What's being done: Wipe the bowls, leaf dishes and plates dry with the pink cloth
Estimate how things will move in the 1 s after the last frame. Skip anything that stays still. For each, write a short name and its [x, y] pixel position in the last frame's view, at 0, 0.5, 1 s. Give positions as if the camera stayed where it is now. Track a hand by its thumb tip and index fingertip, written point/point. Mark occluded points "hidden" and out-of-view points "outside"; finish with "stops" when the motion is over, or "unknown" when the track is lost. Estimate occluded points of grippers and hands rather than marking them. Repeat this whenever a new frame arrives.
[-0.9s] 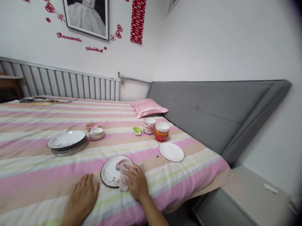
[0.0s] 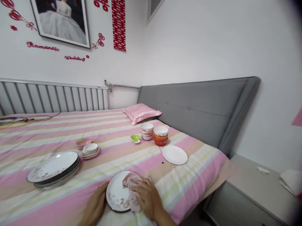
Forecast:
pink cloth: [134, 190] [138, 179] [136, 179]
small dark-rimmed floral plate: [124, 191] [129, 179] [128, 180]
left hand: [105, 192]/[110, 182] [124, 164]/[125, 167] [122, 167]/[124, 166]
right hand: [138, 194]/[132, 191] [141, 186]/[139, 175] [140, 185]/[138, 174]

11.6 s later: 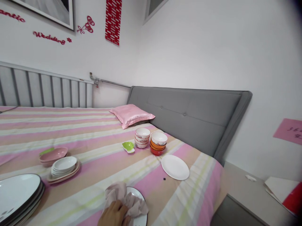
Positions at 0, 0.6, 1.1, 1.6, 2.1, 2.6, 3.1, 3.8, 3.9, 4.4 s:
pink cloth: hidden hidden hidden hidden [123, 205] [125, 207] [126, 208] [140, 211] [140, 219] [135, 203]
small dark-rimmed floral plate: [131, 210] [131, 210] [131, 210] [131, 210] [131, 210] [126, 213] [125, 214] stops

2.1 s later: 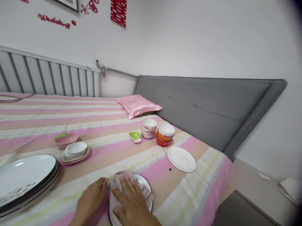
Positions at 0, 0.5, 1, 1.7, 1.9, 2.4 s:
pink cloth: [130, 190] [131, 191] [132, 193] [146, 196] [145, 202] [140, 189]
left hand: [107, 180]/[109, 185] [114, 183]/[118, 186] [116, 184]/[118, 185] [115, 188]/[118, 185] [116, 188]/[118, 186] [123, 184]/[121, 192]

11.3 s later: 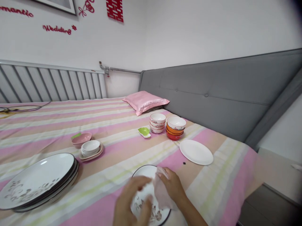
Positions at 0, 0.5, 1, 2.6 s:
pink cloth: [162, 190] [169, 181] [163, 183] [166, 175]
small dark-rimmed floral plate: [150, 196] [156, 173] [152, 177] [162, 183]
right hand: [160, 172]/[159, 173] [171, 165]/[170, 164] [163, 173]/[167, 161] [167, 164]/[163, 150]

